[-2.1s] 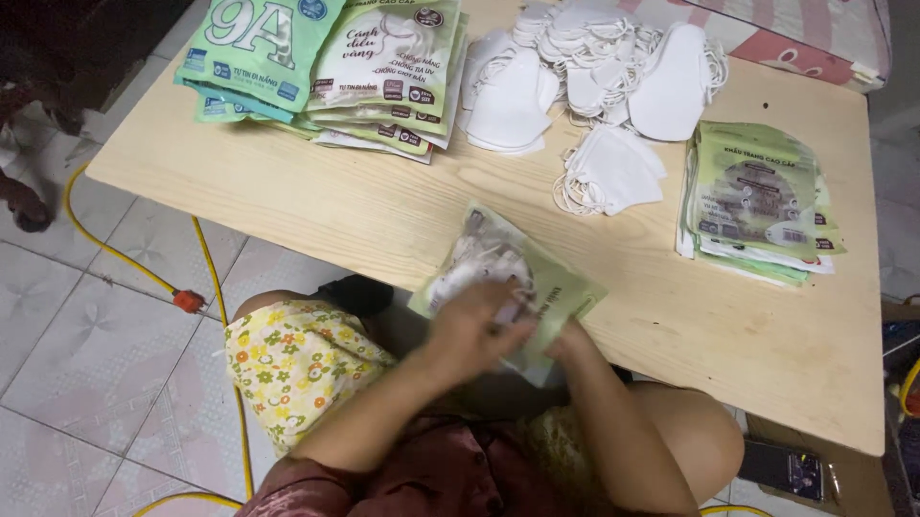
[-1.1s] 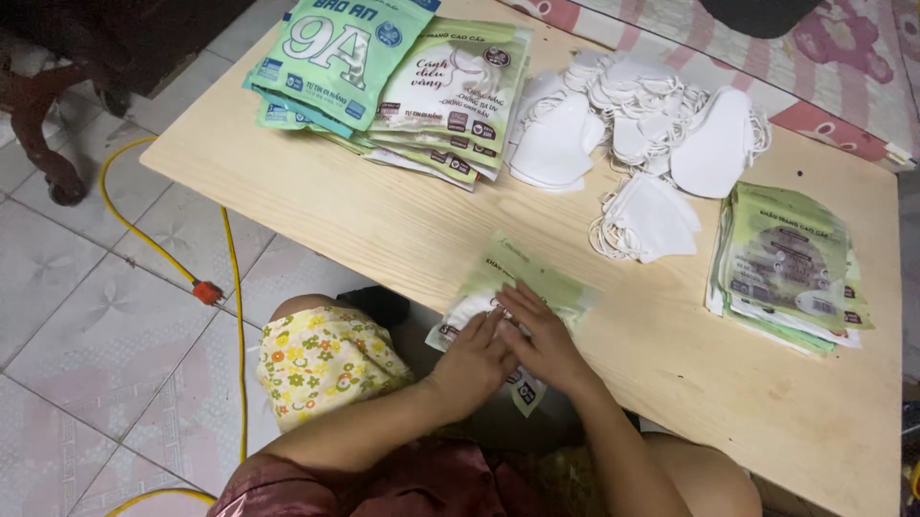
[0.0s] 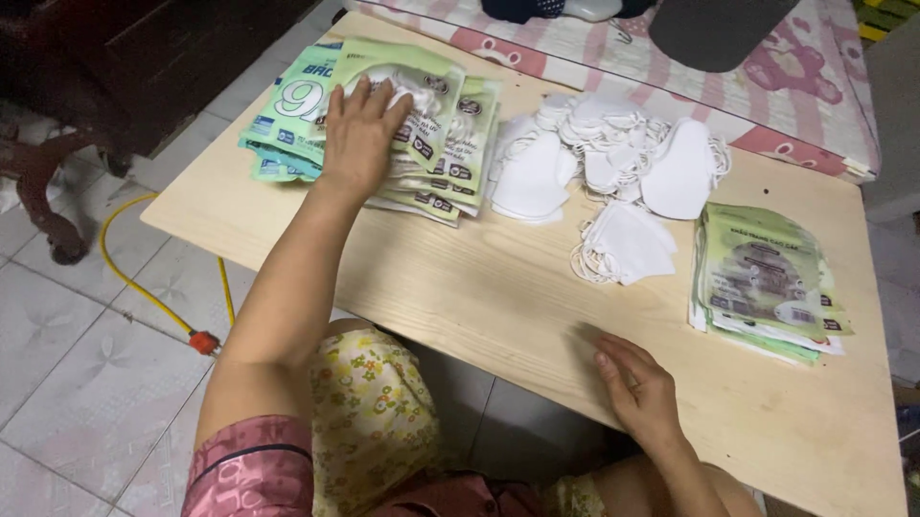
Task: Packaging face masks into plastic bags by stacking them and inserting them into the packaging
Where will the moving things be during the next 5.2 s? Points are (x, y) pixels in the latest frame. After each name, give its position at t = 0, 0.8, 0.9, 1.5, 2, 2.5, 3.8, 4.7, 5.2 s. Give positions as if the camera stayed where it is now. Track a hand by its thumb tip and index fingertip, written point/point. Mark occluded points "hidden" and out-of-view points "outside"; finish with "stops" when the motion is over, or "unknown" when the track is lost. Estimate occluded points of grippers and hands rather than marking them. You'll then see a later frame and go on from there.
stack of white face masks: (627, 244) (619, 242) (621, 241) (581, 307) (548, 302) (547, 299) (562, 314) (547, 307) (555, 309)
left hand: (372, 137)/(409, 97) (554, 323)/(568, 297) (555, 311)/(562, 292) (572, 289)/(575, 271) (535, 279)/(544, 269) (531, 271)/(541, 271) (542, 282)/(556, 285) (531, 278)/(541, 279) (536, 278)/(551, 280)
right hand: (601, 361)/(597, 345) (620, 262)/(662, 236) (620, 264)/(657, 243) (579, 322)/(585, 299) (615, 249)/(655, 225) (618, 304)/(625, 273) (571, 311)/(581, 306) (642, 287)/(659, 268) (563, 313)/(572, 291)

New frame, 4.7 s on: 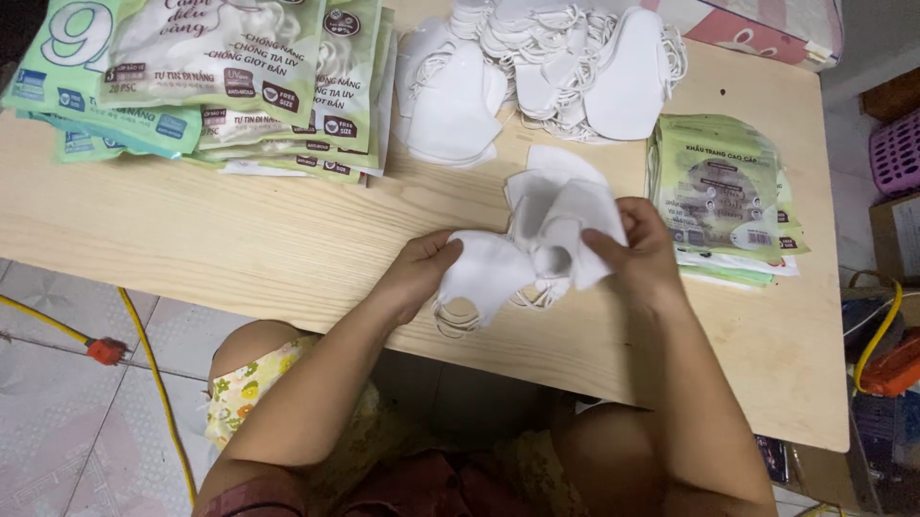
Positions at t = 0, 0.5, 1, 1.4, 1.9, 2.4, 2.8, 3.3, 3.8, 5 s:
right hand: (590, 236)/(609, 210) (503, 281)/(512, 250) (537, 233)/(559, 207) (554, 242)/(572, 214) (613, 214)/(622, 208) (518, 257)/(523, 248) (552, 241)/(571, 209) (562, 236)/(568, 220) (596, 221)/(598, 215) (560, 234)/(571, 215)

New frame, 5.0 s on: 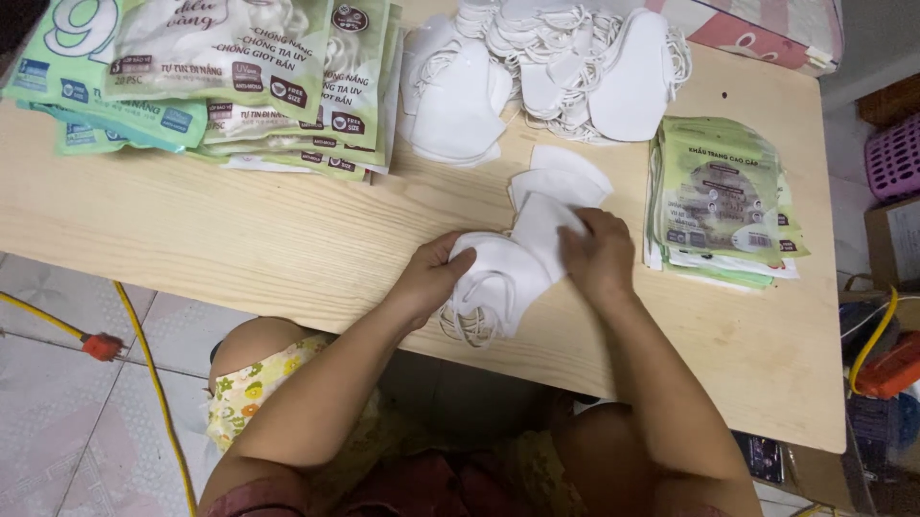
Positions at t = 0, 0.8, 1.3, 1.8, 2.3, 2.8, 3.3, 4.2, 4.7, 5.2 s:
right hand: (562, 235)/(573, 216) (518, 258)/(520, 249) (554, 200)/(566, 171) (592, 219)/(594, 209) (542, 213)/(548, 207) (558, 212)/(580, 181) (586, 201)/(600, 188) (555, 210)/(582, 176) (590, 202)/(598, 194) (575, 187)/(578, 182)

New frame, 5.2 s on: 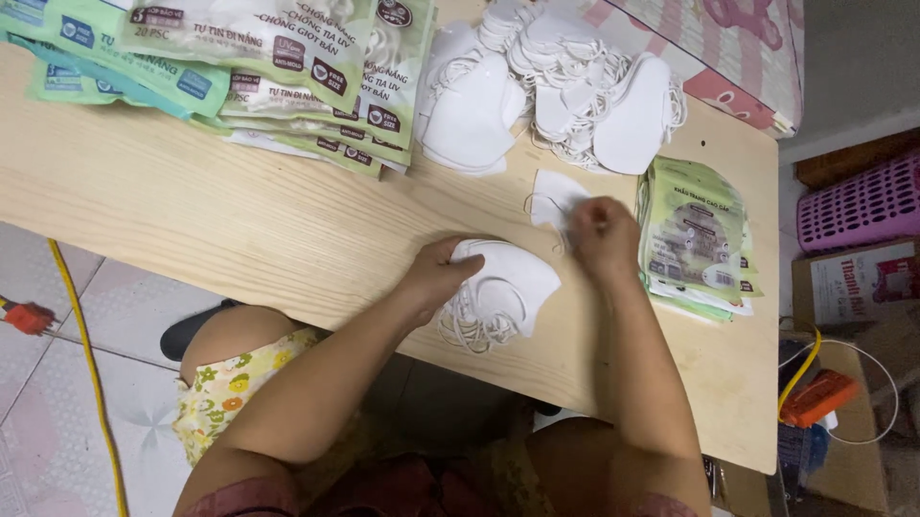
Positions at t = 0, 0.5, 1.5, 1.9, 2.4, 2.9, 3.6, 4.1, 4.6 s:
stack of white face masks: (505, 289) (506, 290) (515, 309) (523, 294) (528, 315) (517, 299) (505, 312) (488, 327) (499, 328)
left hand: (489, 255)/(487, 246) (488, 258)/(486, 248) (497, 259)/(497, 243) (494, 250)/(514, 239) (476, 233)/(483, 218) (507, 292)/(509, 266) (480, 258)/(481, 232) (481, 249)/(476, 279) (491, 247)/(495, 287)
right hand: (577, 214)/(580, 209) (608, 204)/(616, 197) (540, 310)/(545, 298) (514, 312)/(537, 272) (540, 299)/(546, 280) (586, 292)/(579, 265) (504, 334)/(518, 307) (510, 351)/(511, 316) (535, 331)/(526, 300)

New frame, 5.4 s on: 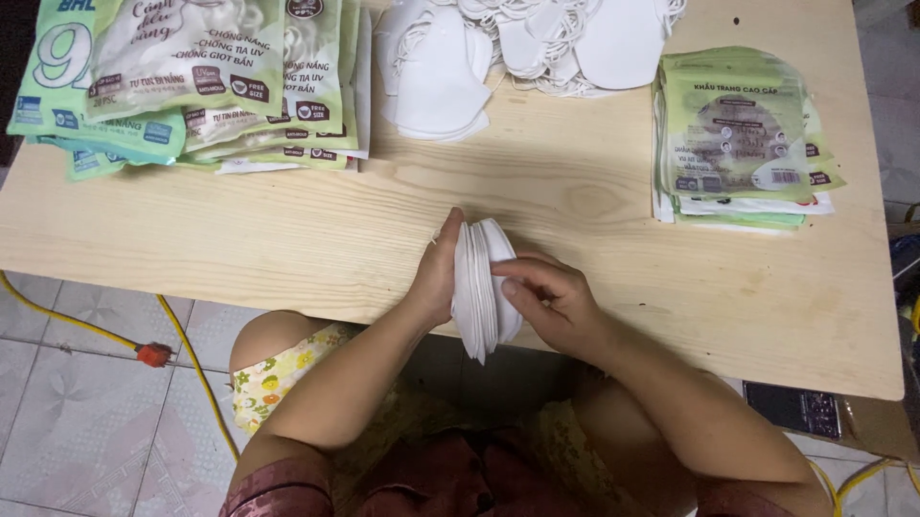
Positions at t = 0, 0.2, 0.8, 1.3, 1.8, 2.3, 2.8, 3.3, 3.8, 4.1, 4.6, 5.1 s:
stack of white face masks: (484, 284) (484, 284) (486, 284) (486, 285) (488, 286) (492, 288) (492, 289) (492, 290) (493, 287) (493, 287) (499, 290) (504, 283)
left hand: (461, 211)/(475, 245) (461, 213)/(475, 247) (461, 213)/(474, 244) (465, 212)/(479, 241) (462, 213)/(479, 241) (465, 214)/(484, 239) (466, 216)/(484, 242) (468, 211)/(489, 238) (468, 210)/(490, 235) (471, 215)/(490, 240) (479, 214)/(493, 246) (506, 277)/(500, 246)
right hand: (510, 282)/(493, 262) (500, 297)/(495, 271) (495, 301)/(491, 269) (507, 278)/(489, 259) (509, 283)/(496, 249) (502, 287)/(498, 255) (498, 293)/(498, 264) (508, 281)/(498, 254) (509, 280)/(504, 245) (507, 286)/(502, 256) (515, 283)/(526, 225) (549, 236)/(547, 210)

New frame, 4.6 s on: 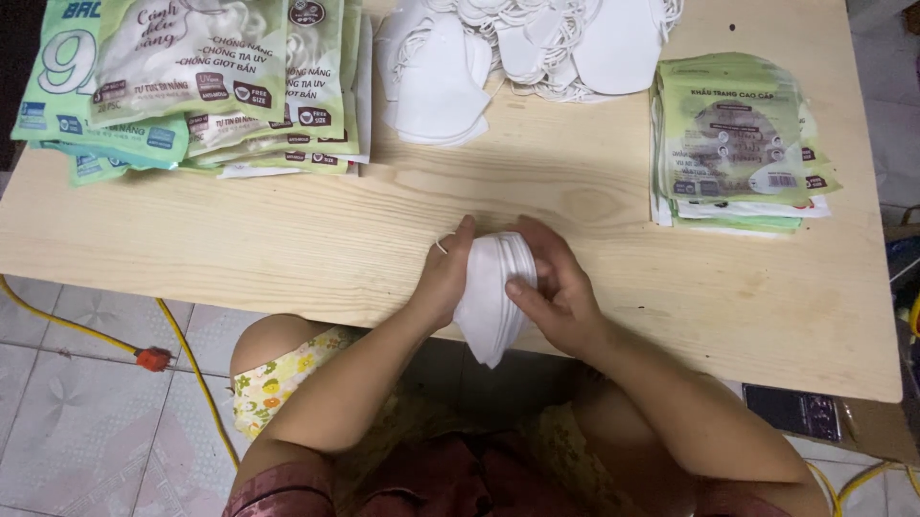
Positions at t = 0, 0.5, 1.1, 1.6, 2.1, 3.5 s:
stack of white face masks: (494, 294) (500, 287) (413, 226) (380, 223) (494, 275) (589, 246)
empty green mask bag: (733, 128) (733, 128) (724, 132) (591, 232) (429, 322) (424, 275)
left hand: (475, 219)/(489, 251) (501, 281)/(495, 251) (401, 217)/(403, 182) (357, 219)/(360, 174) (505, 278)/(493, 237) (488, 320)/(480, 280)
right hand: (510, 287)/(520, 229) (544, 241)/(541, 215) (669, 193)/(670, 189) (519, 215)/(517, 218) (502, 277)/(491, 256) (602, 226)/(614, 208)

